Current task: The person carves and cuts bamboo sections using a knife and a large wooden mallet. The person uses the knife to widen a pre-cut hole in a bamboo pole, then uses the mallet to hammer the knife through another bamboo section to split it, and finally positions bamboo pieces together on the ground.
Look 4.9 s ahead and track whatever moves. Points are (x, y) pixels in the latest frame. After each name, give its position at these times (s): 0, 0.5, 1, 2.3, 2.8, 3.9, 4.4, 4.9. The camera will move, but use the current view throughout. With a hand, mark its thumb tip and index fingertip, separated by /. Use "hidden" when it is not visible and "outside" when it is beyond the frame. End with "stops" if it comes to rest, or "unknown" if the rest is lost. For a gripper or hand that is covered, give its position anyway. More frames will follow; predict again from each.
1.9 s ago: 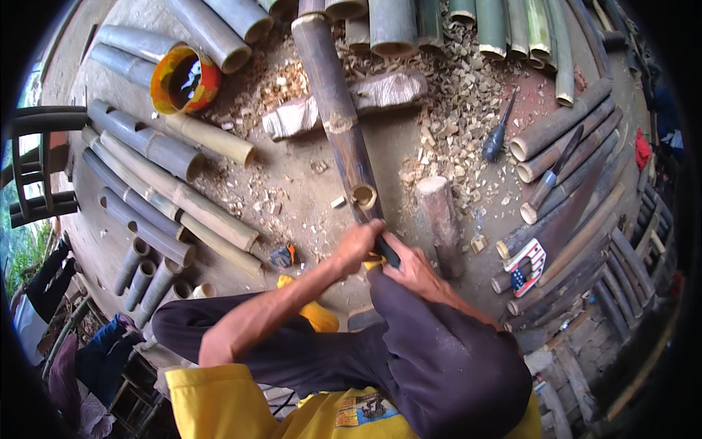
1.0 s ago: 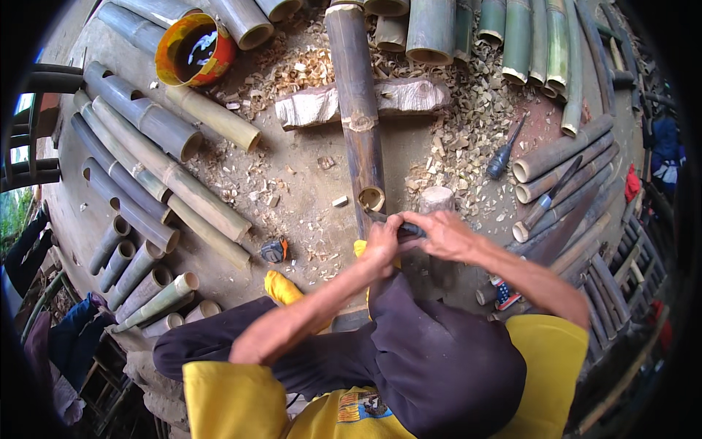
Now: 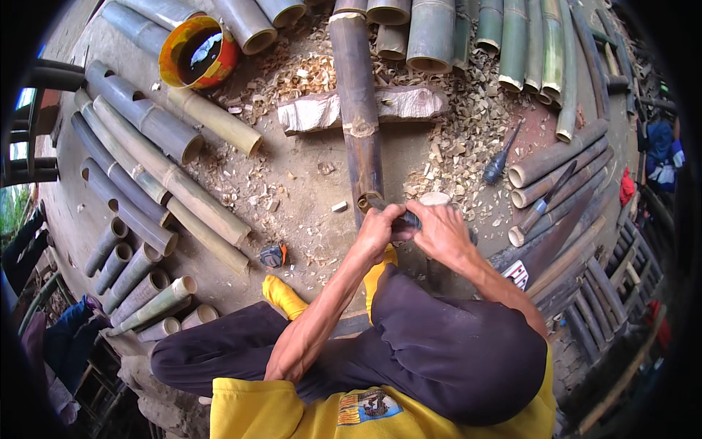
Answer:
curved carving knife with black handle: (409, 219) (412, 218) (335, 255) (337, 266) (365, 266) (307, 196) (356, 268) (341, 178)
left hand: (402, 209)/(409, 215) (432, 265)/(419, 226) (337, 273)/(321, 256) (316, 282)/(314, 271) (370, 290)/(355, 269) (282, 184)/(287, 182) (361, 292)/(348, 273) (307, 160)/(309, 161)
right hand: (410, 229)/(413, 209) (405, 239)/(405, 203) (338, 255)/(330, 248) (353, 264)/(331, 257) (365, 269)/(364, 267) (311, 212)/(313, 184) (359, 275)/(364, 271) (340, 193)/(343, 163)

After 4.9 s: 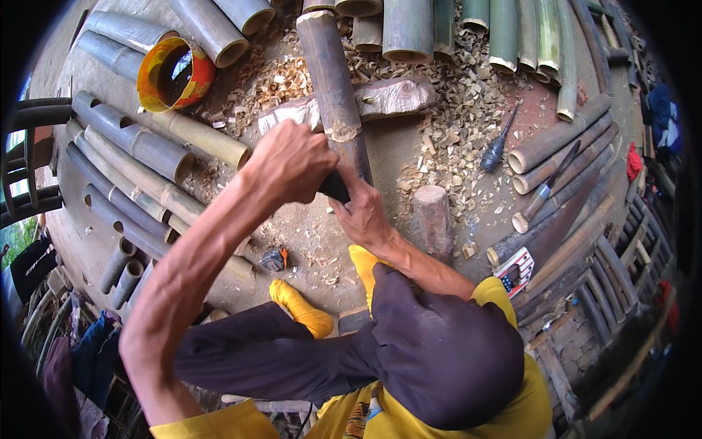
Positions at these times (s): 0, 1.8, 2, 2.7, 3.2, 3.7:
curved carving knife with black handle: (332, 184) (396, 245) (414, 218) (409, 203) (415, 216) (402, 229)
left hand: (297, 170)/(298, 171) (399, 221)/(394, 229) (403, 208)/(406, 210) (385, 199)/(400, 194) (399, 207)/(413, 206) (390, 219)/(401, 221)
right hand: (333, 198)/(333, 168) (398, 262)/(401, 233) (424, 230)/(409, 200) (418, 207)/(399, 185) (434, 221)/(400, 205) (416, 243)/(397, 216)

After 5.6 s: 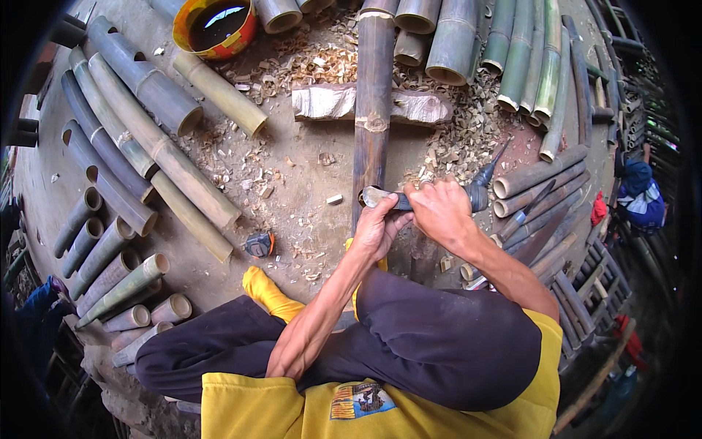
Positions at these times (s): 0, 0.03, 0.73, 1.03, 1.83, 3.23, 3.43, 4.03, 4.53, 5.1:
curved carving knife with black handle: (409, 201) (408, 200) (390, 209) (312, 224) (358, 259) (429, 218) (433, 209) (388, 257) (516, 137) (498, 134)
short yellow-green bamboo tube: (220, 93) (220, 93) (220, 93) (220, 93) (220, 93) (220, 93) (220, 93) (220, 93) (220, 93) (251, 135)
left hand: (393, 195)/(404, 196) (391, 195)/(401, 193) (399, 244)/(384, 222) (282, 238)/(283, 212) (356, 288)/(343, 262) (409, 208)/(422, 202) (414, 203)/(426, 203) (378, 249)/(376, 249) (270, 110)/(243, 113) (244, 125)/(232, 113)
right hand: (413, 210)/(415, 193) (413, 206)/(414, 189) (401, 227)/(430, 179) (325, 230)/(320, 208) (356, 261)/(354, 259) (449, 223)/(429, 201) (458, 220)/(428, 199) (380, 274)/(390, 240) (498, 140)/(515, 145) (504, 215)/(522, 218)

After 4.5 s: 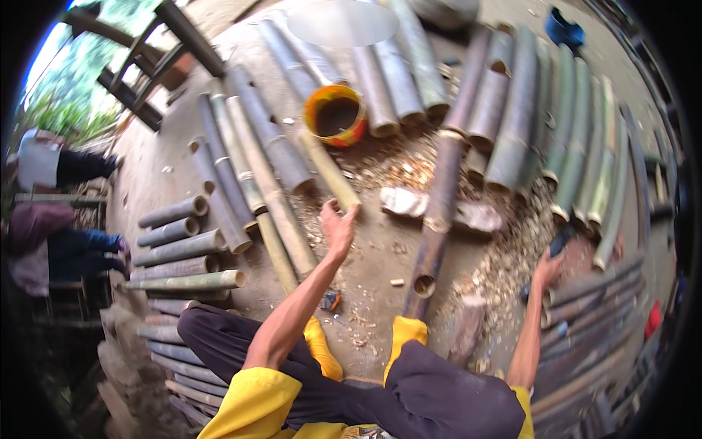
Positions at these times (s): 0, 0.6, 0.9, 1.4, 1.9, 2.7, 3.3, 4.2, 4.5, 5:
curved carving knife with black handle: (559, 241) (544, 240) stops
short yellow-green bamboo tube: (330, 172) (336, 221) (319, 240) (353, 250) (391, 236) (430, 195) (431, 197) (427, 212) (424, 213) (430, 213)
long machete with blue-grey handle: (577, 319) (582, 304) (512, 316) (508, 207) (528, 218) (503, 200) (474, 209) (509, 195) (492, 203) (476, 208)
left hand: (355, 205)/(335, 202) (333, 211)/(326, 199) (311, 221)/(304, 212) (357, 238)/(331, 218) (374, 213)/(367, 199) (420, 173)/(408, 157) (421, 190)/(404, 164) (406, 225)/(398, 186) (392, 231)/(394, 191) (398, 224)/(403, 182)
right hand: (547, 248)/(564, 251) (549, 323)/(567, 326) (507, 333)/(520, 314) (536, 252)/(541, 223) (506, 280)/(514, 271) (456, 257)/(468, 258) (446, 253)/(457, 252) (457, 250)/(470, 250) (449, 255)/(457, 256) (445, 253)/(456, 252)

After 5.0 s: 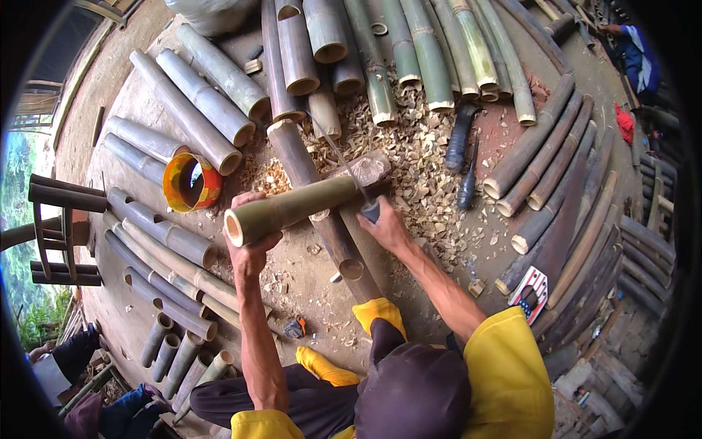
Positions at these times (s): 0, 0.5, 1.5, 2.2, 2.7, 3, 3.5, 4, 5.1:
short yellow-green bamboo tube: (292, 207) (289, 203) (296, 209) (292, 213) (283, 206) (285, 213) (293, 206) (295, 210) (311, 225)
long machete with blue-grey handle: (346, 165) (351, 168) (409, 124) (396, 131) (380, 115) (356, 137) (350, 160) (346, 165) (393, 133)
left hand: (278, 234)/(257, 195) (274, 208)/(247, 189) (285, 227)/(254, 197) (283, 235)/(251, 202) (260, 223)/(238, 193) (263, 239)/(242, 202) (277, 245)/(243, 207) (279, 245)/(256, 218) (286, 264)/(286, 245)
right hand: (359, 217)/(371, 209) (361, 207)/(374, 195) (372, 213)/(387, 202) (361, 218)/(376, 207) (364, 213)/(383, 195) (363, 212)/(378, 200) (362, 208)/(373, 197) (366, 218)/(379, 206) (369, 215)/(383, 204)

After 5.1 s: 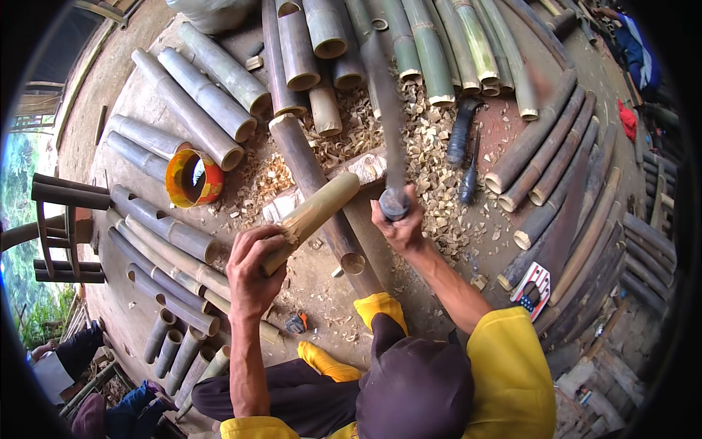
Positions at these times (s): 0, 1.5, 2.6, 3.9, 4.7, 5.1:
short yellow-green bamboo tube: (307, 219) (288, 207) (291, 213) (293, 206) (291, 223) (284, 207)
long machete with blue-grey handle: (389, 126) (364, 153) (343, 164) (343, 155) (358, 129) (345, 153)
left hand: (283, 259)/(283, 240) (269, 219)/(238, 208) (282, 246)/(246, 217) (275, 233)/(244, 206) (270, 259)/(248, 234) (270, 230)/(243, 211)
right hand: (367, 209)/(380, 198) (379, 217)/(392, 202) (365, 215)/(376, 203) (365, 206)/(377, 195) (366, 209)/(380, 196) (364, 216)/(377, 201)

